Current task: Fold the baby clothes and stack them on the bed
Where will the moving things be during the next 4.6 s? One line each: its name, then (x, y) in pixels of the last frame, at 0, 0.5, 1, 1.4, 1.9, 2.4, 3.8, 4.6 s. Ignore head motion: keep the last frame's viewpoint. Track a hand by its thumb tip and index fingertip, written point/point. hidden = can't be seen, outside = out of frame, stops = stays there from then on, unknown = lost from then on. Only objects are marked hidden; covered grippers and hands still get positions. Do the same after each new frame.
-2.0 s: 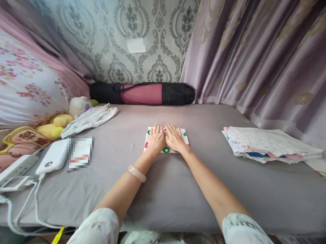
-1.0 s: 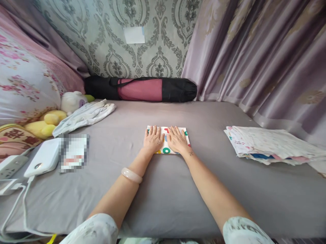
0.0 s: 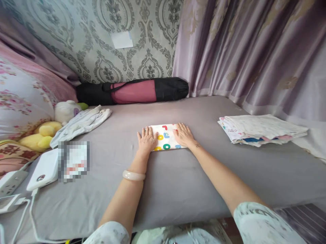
left hand: (156, 133)/(151, 127) (163, 138)/(158, 131) (158, 136)/(155, 130) (155, 133)/(153, 128) (152, 136)/(152, 128) (151, 136)/(151, 129) (143, 133)/(145, 127) (135, 132)/(137, 127)
right hand: (175, 130)/(177, 124) (166, 135)/(166, 128) (161, 136)/(160, 128) (158, 132)/(158, 126) (162, 131)/(163, 124) (168, 130)/(171, 124) (161, 132)/(164, 126) (150, 133)/(153, 126)

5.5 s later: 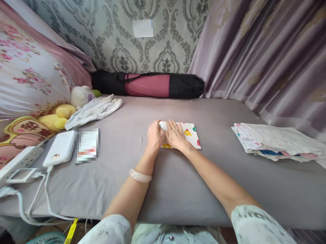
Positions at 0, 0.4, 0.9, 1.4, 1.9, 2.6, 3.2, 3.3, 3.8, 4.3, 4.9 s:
white baby garment with colorful letter print: (177, 135) (177, 135) (177, 135) (177, 135) (176, 136) (177, 133) (179, 124) (177, 128) (177, 133) stops
left hand: (158, 127)/(160, 121) (168, 133)/(166, 127) (171, 132)/(165, 125) (167, 124)/(165, 124) (163, 125)/(163, 122) (165, 120)/(164, 119) (160, 123)/(166, 123) (157, 132)/(166, 131) (156, 140)/(167, 137) (174, 128)/(171, 122) (175, 127)/(173, 121)
right hand: (166, 130)/(167, 122) (172, 134)/(170, 126) (178, 131)/(181, 124) (184, 127)/(185, 125) (185, 126)/(183, 125) (190, 123)/(188, 123) (199, 126)/(190, 126) (198, 134)/(189, 134) (196, 141)/(186, 139) (177, 130)/(175, 122) (178, 128)/(177, 121)

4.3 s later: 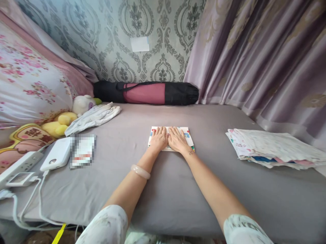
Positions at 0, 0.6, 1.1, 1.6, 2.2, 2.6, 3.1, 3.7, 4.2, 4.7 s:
left hand: (168, 134)/(165, 128) (168, 133)/(167, 127) (165, 132)/(165, 127) (166, 132)/(166, 127) (165, 133)/(161, 128) (162, 132)/(158, 127) (158, 130)/(156, 127) (149, 123)/(153, 127) (147, 123)/(150, 129) (147, 123)/(151, 126)
right hand: (170, 136)/(169, 128) (171, 134)/(171, 127) (169, 133)/(169, 127) (172, 133)/(172, 126) (176, 133)/(179, 127) (179, 132)/(181, 127) (180, 132)/(183, 127) (174, 134)/(177, 128) (164, 135)/(168, 128) (157, 134)/(161, 128)

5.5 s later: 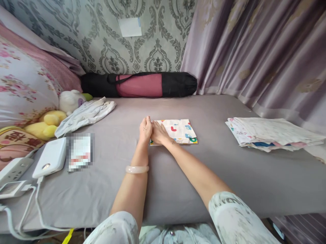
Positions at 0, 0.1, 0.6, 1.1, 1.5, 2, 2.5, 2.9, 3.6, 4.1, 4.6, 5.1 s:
white baby garment with colorful letter print: (173, 131) (173, 131) (173, 131) (173, 131) (173, 131) (173, 131) (173, 132) (173, 133) (173, 133) (189, 128) (257, 124) (290, 125)
left hand: (148, 117)/(153, 119) (151, 118)/(155, 119) (167, 128)/(167, 123) (165, 127)/(162, 122) (163, 130)/(160, 125) (153, 128)/(149, 130) (157, 131)/(153, 133) (157, 129)/(152, 132) (157, 130)/(150, 133) (173, 123)/(167, 122) (233, 118)/(226, 119) (264, 121)/(259, 123)
right hand: (151, 129)/(151, 122) (156, 126)/(156, 120) (170, 128)/(168, 122) (174, 127)/(175, 121) (183, 131)/(182, 124) (194, 126)/(192, 130) (188, 132)/(190, 133) (189, 127)/(194, 129) (191, 128)/(193, 130) (210, 126)/(211, 126) (285, 124)/(285, 124) (319, 119)/(321, 119)

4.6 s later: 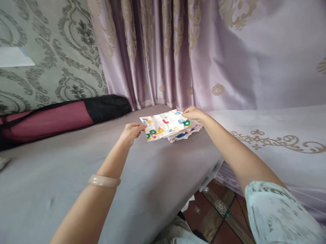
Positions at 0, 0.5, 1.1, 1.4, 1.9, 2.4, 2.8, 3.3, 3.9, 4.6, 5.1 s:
white baby garment with colorful letter print: (165, 125) (185, 117) (186, 118) (186, 118) (185, 119) (184, 119) (174, 122) stops
plain white baby garment: (3, 163) (3, 163) (3, 163) (3, 163) (3, 163) (3, 163) (3, 163) (3, 163) (3, 163) (3, 163) outside
left hand: (148, 126)/(146, 128) (171, 120)/(170, 122) (174, 123)/(173, 125) (174, 123)/(173, 125) (173, 125)/(173, 128) (172, 127)/(170, 121) (171, 130)/(170, 125) (135, 147)/(138, 146) (35, 182)/(42, 181) outside outside
right hand: (182, 117)/(182, 117) (196, 109)/(198, 108) (198, 111)/(198, 111) (199, 114)/(199, 113) (198, 116)/(199, 115) (197, 117)/(191, 114) (198, 117)/(193, 114) (174, 122)/(169, 120) (113, 153)/(109, 156) (107, 155)/(105, 157) (106, 155)/(105, 158)

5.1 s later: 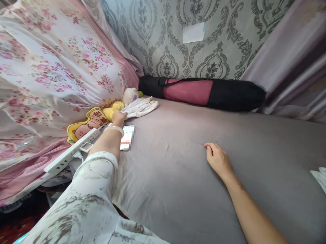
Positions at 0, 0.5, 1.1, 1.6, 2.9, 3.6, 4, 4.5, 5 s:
plain white baby garment: (140, 108) (141, 107) (158, 113) (186, 133) (215, 152) (215, 148) (215, 146) (219, 147) (221, 132)
left hand: (127, 114)/(122, 114) (128, 101)/(127, 101) (179, 107)/(178, 108) (235, 150)/(233, 149) (229, 146)/(234, 147) (213, 150)/(209, 150) (206, 149)/(206, 144) (211, 139)/(205, 140) (215, 121)/(207, 120)
right hand: (209, 148)/(204, 147) (210, 148)/(204, 147) (209, 148)/(204, 146) (215, 147)/(214, 136) (245, 149)/(238, 144) (249, 143)/(245, 145) (251, 143)/(248, 145) (256, 152)/(251, 154) (308, 156)/(286, 148)

